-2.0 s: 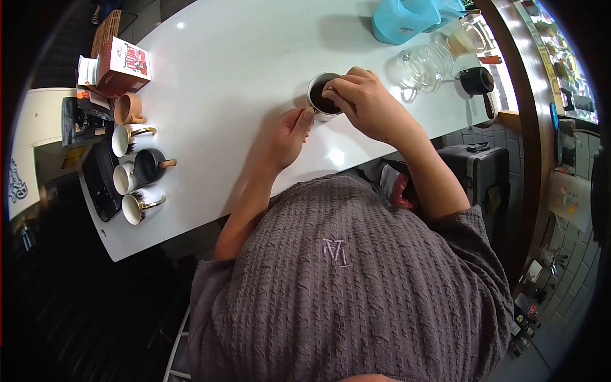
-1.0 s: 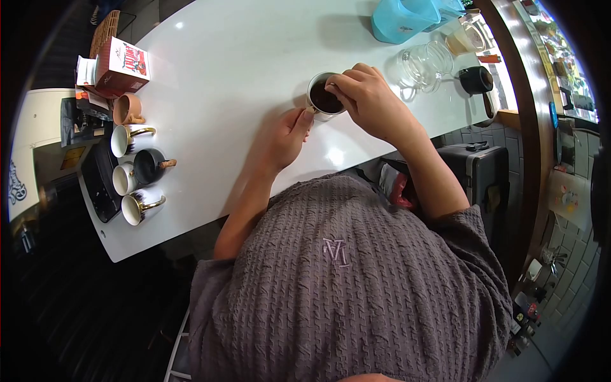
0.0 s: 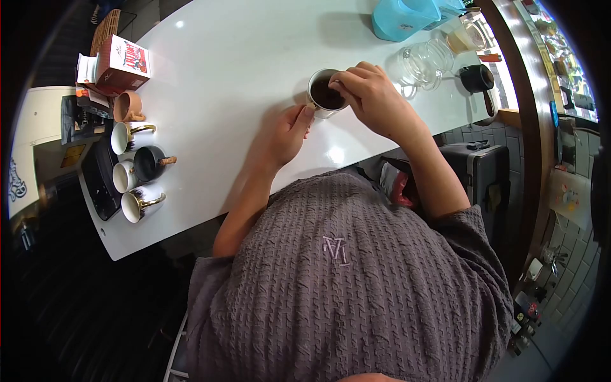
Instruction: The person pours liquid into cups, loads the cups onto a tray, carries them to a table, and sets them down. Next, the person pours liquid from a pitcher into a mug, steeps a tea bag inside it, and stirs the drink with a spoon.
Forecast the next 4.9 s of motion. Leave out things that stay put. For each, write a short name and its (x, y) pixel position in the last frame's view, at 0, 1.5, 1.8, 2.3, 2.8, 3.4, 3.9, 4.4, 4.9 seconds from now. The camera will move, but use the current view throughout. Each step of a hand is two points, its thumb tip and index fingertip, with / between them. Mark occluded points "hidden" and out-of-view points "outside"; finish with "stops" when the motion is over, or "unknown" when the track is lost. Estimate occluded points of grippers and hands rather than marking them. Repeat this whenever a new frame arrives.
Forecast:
white mug with gold handle: (327, 92) (329, 93) (333, 91) (371, 82) (392, 80) (364, 73) (350, 64) (343, 57) (347, 57)
metal spoon: hidden (387, 105) (428, 105) (461, 103) (458, 98) (460, 95) (466, 95) stops
left hand: (308, 107)/(310, 125) (309, 105)/(315, 122) (315, 106)/(317, 123) (353, 98)/(354, 113) (373, 95)/(373, 115) (350, 91)/(355, 111) (338, 80)/(342, 99) (333, 74)/(339, 88) (312, 108)/(319, 113)
right hand: (337, 90)/(336, 87) (409, 122)/(405, 113) (449, 132)/(446, 123) (470, 121)/(466, 117) (459, 114)/(460, 114) (458, 112)/(461, 109) (420, 109)/(424, 105) (420, 116)/(424, 112) (409, 128)/(412, 124)

